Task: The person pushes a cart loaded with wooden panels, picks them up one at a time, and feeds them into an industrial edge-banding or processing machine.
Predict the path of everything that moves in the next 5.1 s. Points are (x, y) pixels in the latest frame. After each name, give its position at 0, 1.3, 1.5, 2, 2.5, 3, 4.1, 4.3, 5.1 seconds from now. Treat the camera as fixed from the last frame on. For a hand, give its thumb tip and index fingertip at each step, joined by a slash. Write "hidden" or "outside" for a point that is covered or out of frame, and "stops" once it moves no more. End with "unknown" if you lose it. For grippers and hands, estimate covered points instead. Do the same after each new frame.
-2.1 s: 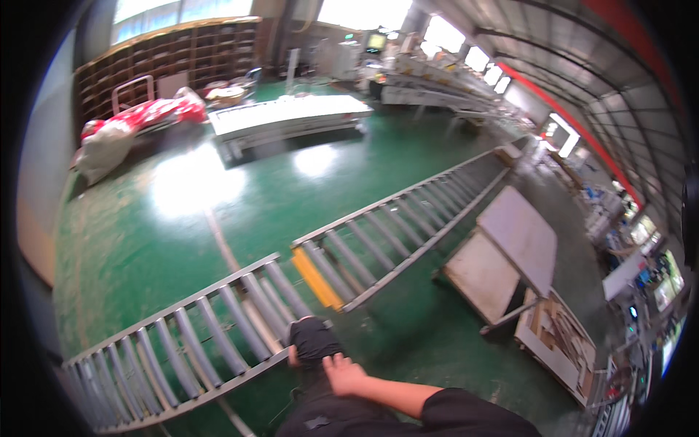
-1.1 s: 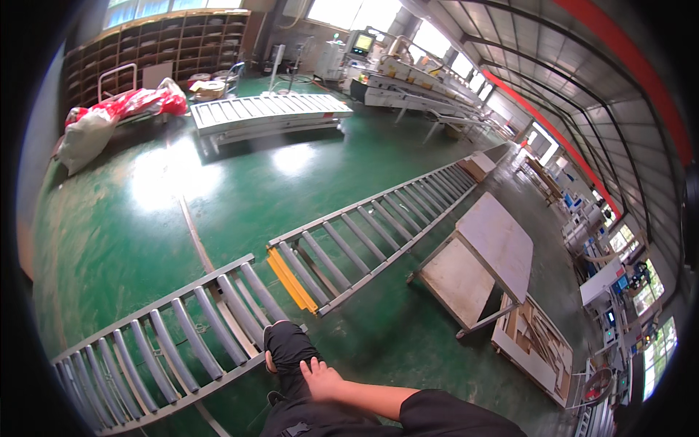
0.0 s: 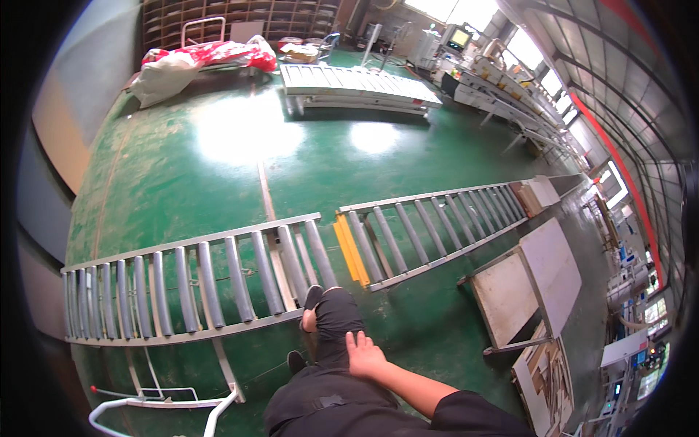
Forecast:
roller transfer cart with white handle: (197, 293) (211, 295) (202, 299) (190, 329) (190, 354) (125, 367) (108, 374) (114, 372) (113, 370)
left hand: outside outside outside outside outside outside outside outside (122, 418)/(124, 416)
right hand: (354, 360)/(352, 332) (355, 372)/(348, 348) (358, 385)/(357, 372) outside/(371, 435) outside outside outside outside outside

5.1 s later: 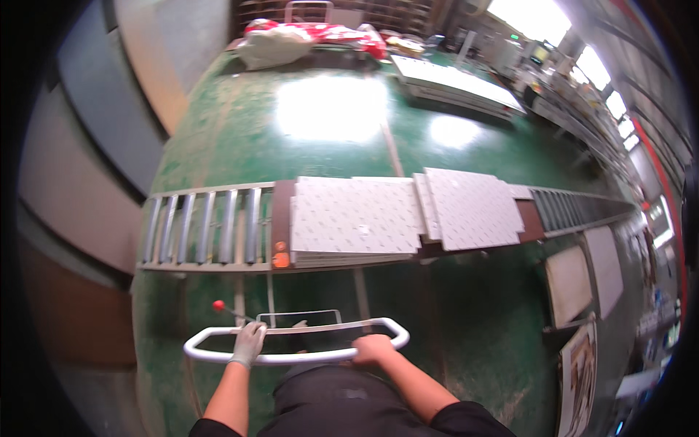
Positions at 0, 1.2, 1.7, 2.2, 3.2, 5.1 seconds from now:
roller transfer cart with white handle: (286, 265) (284, 280) (356, 277) (407, 273) (438, 263) (452, 289)
cart lever with red knob: (220, 306) (227, 312) (345, 323) (441, 302) (460, 294) (460, 294)
left hand: (261, 329)/(261, 328) (233, 313)/(229, 313) (349, 334)/(346, 324) (453, 302)/(453, 300) (465, 323)/(461, 319) (450, 346)/(442, 345)
right hand: (359, 361)/(362, 356) (374, 369)/(377, 363) (455, 352)/(458, 346) (488, 343)/(490, 337) (488, 332)/(489, 329) (487, 327)/(486, 324)

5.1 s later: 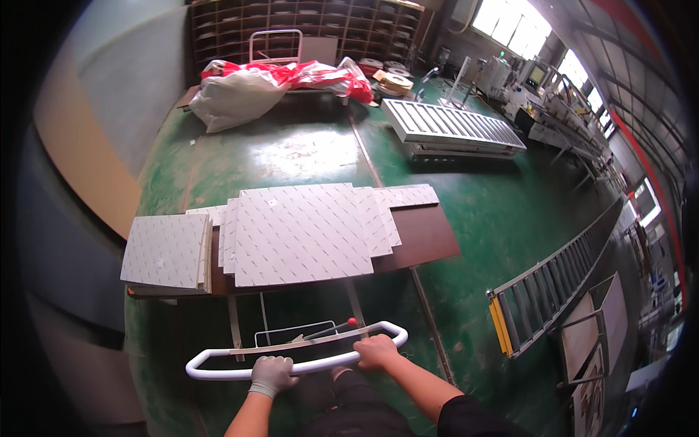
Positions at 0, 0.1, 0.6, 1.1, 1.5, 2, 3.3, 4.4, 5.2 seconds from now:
roller transfer cart with white handle: (293, 297) (300, 298) (307, 296) (297, 304) (311, 304) (339, 311) (366, 253) (397, 253) (409, 228)
cart lever with red knob: (352, 322) (352, 322) (352, 322) (352, 322) (352, 322) (352, 322) (386, 313) (266, 338) (266, 338)
left hand: (301, 376)/(286, 370) (305, 379)/(287, 373) (309, 370)/(292, 370) (324, 371)/(308, 370) (317, 363)/(307, 367) (329, 377)/(316, 383) (391, 308)/(381, 311) (459, 332)/(452, 327) (460, 346)/(449, 346)
right hand: (365, 358)/(366, 355) (366, 362)/(367, 355) (369, 361)/(369, 355) (378, 359)/(379, 351) (394, 353)/(392, 342) (410, 360)/(407, 354) (449, 335)/(451, 329) (473, 308)/(465, 295) (511, 232)/(510, 231)

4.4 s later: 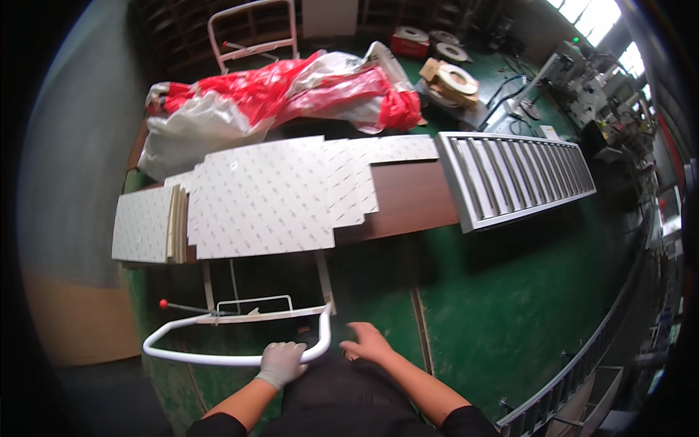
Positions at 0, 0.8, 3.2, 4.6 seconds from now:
roller transfer cart with white handle: (262, 264) (274, 256) (538, 179) (538, 179)
left hand: (305, 364)/(299, 355) (306, 377)/(295, 371) unknown
right hand: (346, 346)/(349, 326) (464, 262)/(467, 260) (498, 177)/(507, 178) (565, 352)/(563, 354)

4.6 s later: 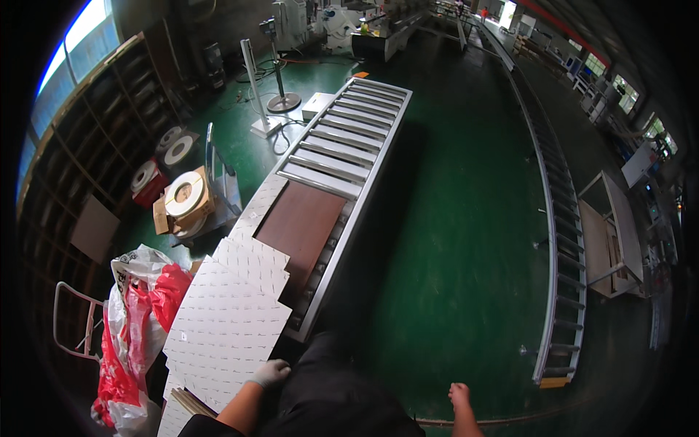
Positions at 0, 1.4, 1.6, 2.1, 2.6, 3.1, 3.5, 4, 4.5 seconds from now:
left hand: (288, 369)/(285, 365) (405, 150)/(401, 155) (419, 124)/(416, 128) (428, 81)/(426, 84) (425, 90)/(422, 95) (410, 50)/(408, 53) (417, 65)/(418, 69) (423, 69)/(425, 73) (420, 72)/(421, 75)
right hand: (448, 384)/(447, 388) (484, 168)/(485, 172) (481, 137)/(480, 141) (481, 123)/(482, 129) (460, 71)/(459, 72) (429, 55)/(429, 57) (388, 32)/(386, 32) (364, 34)/(360, 31) (362, 36)/(359, 32)

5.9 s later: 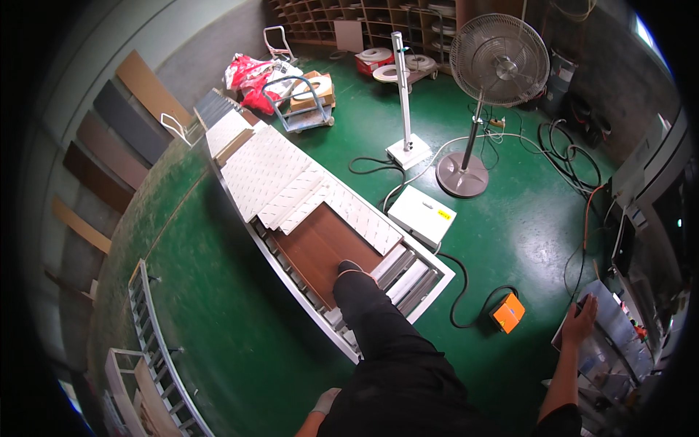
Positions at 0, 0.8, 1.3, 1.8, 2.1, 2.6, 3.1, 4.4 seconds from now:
long narrow white panel: (356, 212) (356, 212) (356, 212) (356, 212) (356, 212) (356, 212) (356, 212) (422, 255)
left hand: (342, 391)/(343, 391) (350, 391)/(351, 391) (364, 391)/(363, 391) (378, 363)/(375, 365) (414, 353)/(410, 357) (440, 338)/(438, 340) (387, 375)/(386, 378) (424, 284)/(420, 287)

